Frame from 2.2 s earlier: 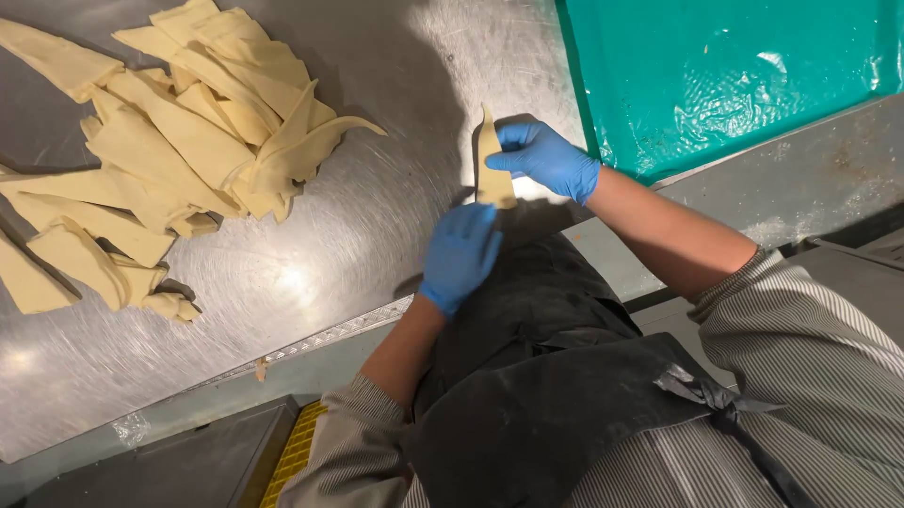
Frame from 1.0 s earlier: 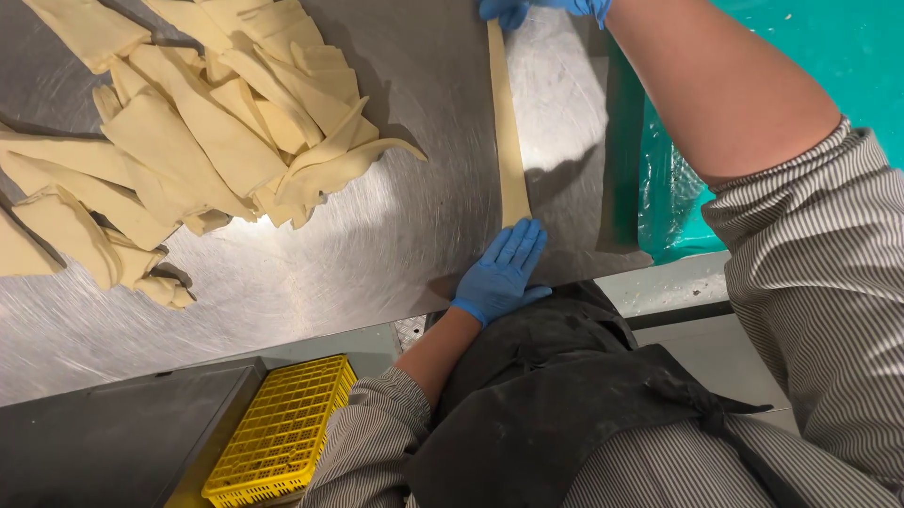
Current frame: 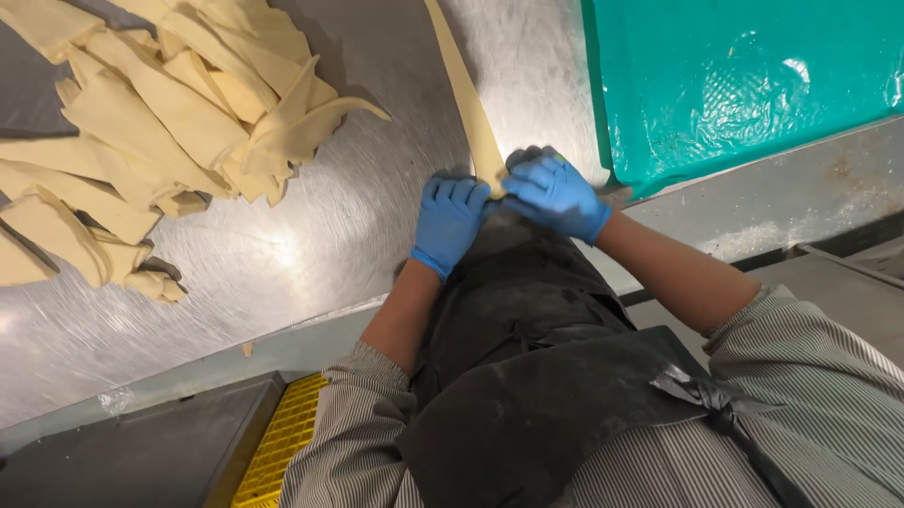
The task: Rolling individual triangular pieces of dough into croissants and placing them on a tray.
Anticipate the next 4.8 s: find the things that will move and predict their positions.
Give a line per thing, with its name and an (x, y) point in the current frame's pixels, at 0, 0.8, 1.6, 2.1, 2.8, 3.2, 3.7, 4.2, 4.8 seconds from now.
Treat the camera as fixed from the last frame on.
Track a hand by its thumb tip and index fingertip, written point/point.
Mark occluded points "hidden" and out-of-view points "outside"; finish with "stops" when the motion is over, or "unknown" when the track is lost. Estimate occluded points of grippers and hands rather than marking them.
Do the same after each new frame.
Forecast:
triangular croissant dough piece: (473, 120) (476, 121) (469, 129) (494, 241) (542, 327) (550, 338) (618, 346) (676, 333) (701, 330)
left hand: (491, 202)/(484, 192) (491, 231)/(493, 197) (438, 249)/(403, 218) (469, 254)/(448, 217) (491, 352)/(492, 323) (499, 356)/(501, 326) (545, 361)/(549, 331) (615, 352)/(619, 324) (636, 343)/(641, 320)
right hand: (511, 196)/(506, 183) (513, 228)/(503, 191) (490, 210)/(476, 178) (509, 236)/(488, 218) (577, 326)/(544, 283) (585, 347)/(551, 299) (645, 358)/(602, 312) (708, 348)/(657, 301) (741, 353)/(681, 304)

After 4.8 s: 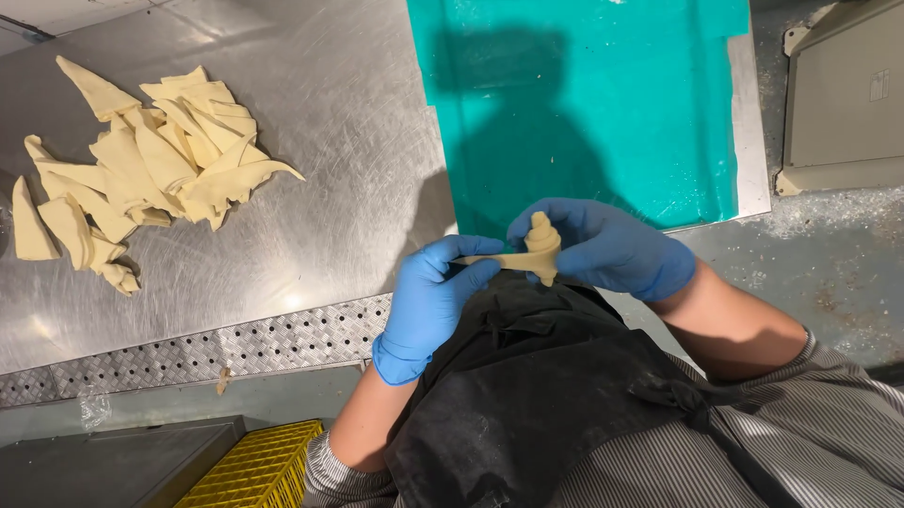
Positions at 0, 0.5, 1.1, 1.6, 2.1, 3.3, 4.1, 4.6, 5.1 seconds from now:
triangular croissant dough piece: (540, 253) (555, 246) (551, 235) (543, 225) (530, 201) hidden hidden hidden hidden
triangular croissant dough piece: (243, 179) (243, 179) (243, 179) (243, 179) (243, 179) (243, 179) (274, 161) (398, 160) (388, 157)
left hand: (491, 268)/(495, 246) (495, 258)/(499, 238) (506, 246)/(508, 231) (506, 238)/(512, 222) (478, 226)/(468, 194) (376, 227)/(371, 215) (272, 187)/(262, 175) (393, 203)/(401, 192) (394, 206)/(394, 187)
right hand: (562, 261)/(524, 231) (576, 254)/(538, 224) (569, 245)/(538, 215) (565, 229)/(537, 199) (554, 193)/(520, 170) outside (527, 188)/(535, 168) (417, 132)/(416, 135) (404, 138)/(397, 130)

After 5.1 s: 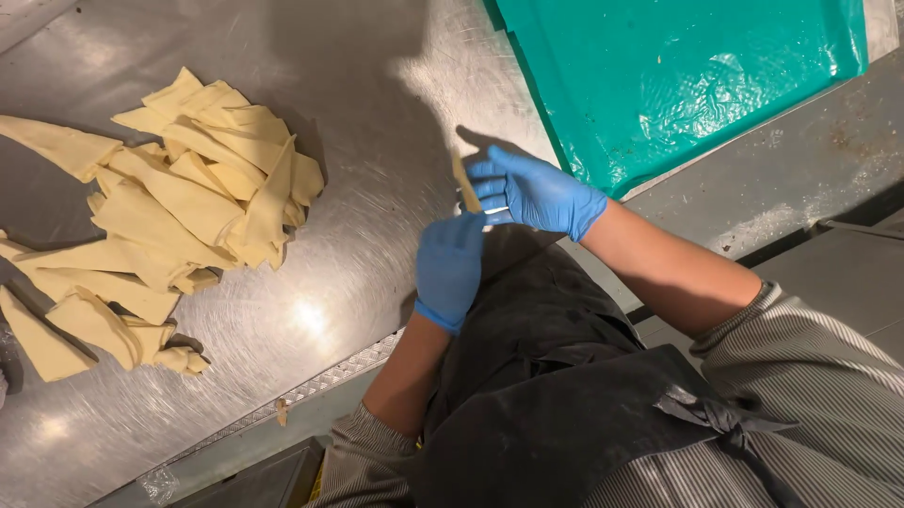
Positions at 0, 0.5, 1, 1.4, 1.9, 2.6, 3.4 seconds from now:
triangular croissant dough piece: (466, 189) (463, 201) (437, 144) (433, 128) (444, 157) (445, 167) (445, 159)
left hand: (476, 234)/(473, 216) (511, 264)/(512, 236) (526, 258)/(493, 195) (531, 255)/(499, 197) (476, 233)/(453, 204) (462, 242)/(464, 225) (481, 246)/(469, 208)
right hand: (485, 165)/(462, 150) (449, 196)/(442, 185) (402, 115)/(406, 110) (386, 52)/(394, 49) (472, 160)/(468, 149) (496, 227)/(480, 218) (492, 253)/(477, 210)

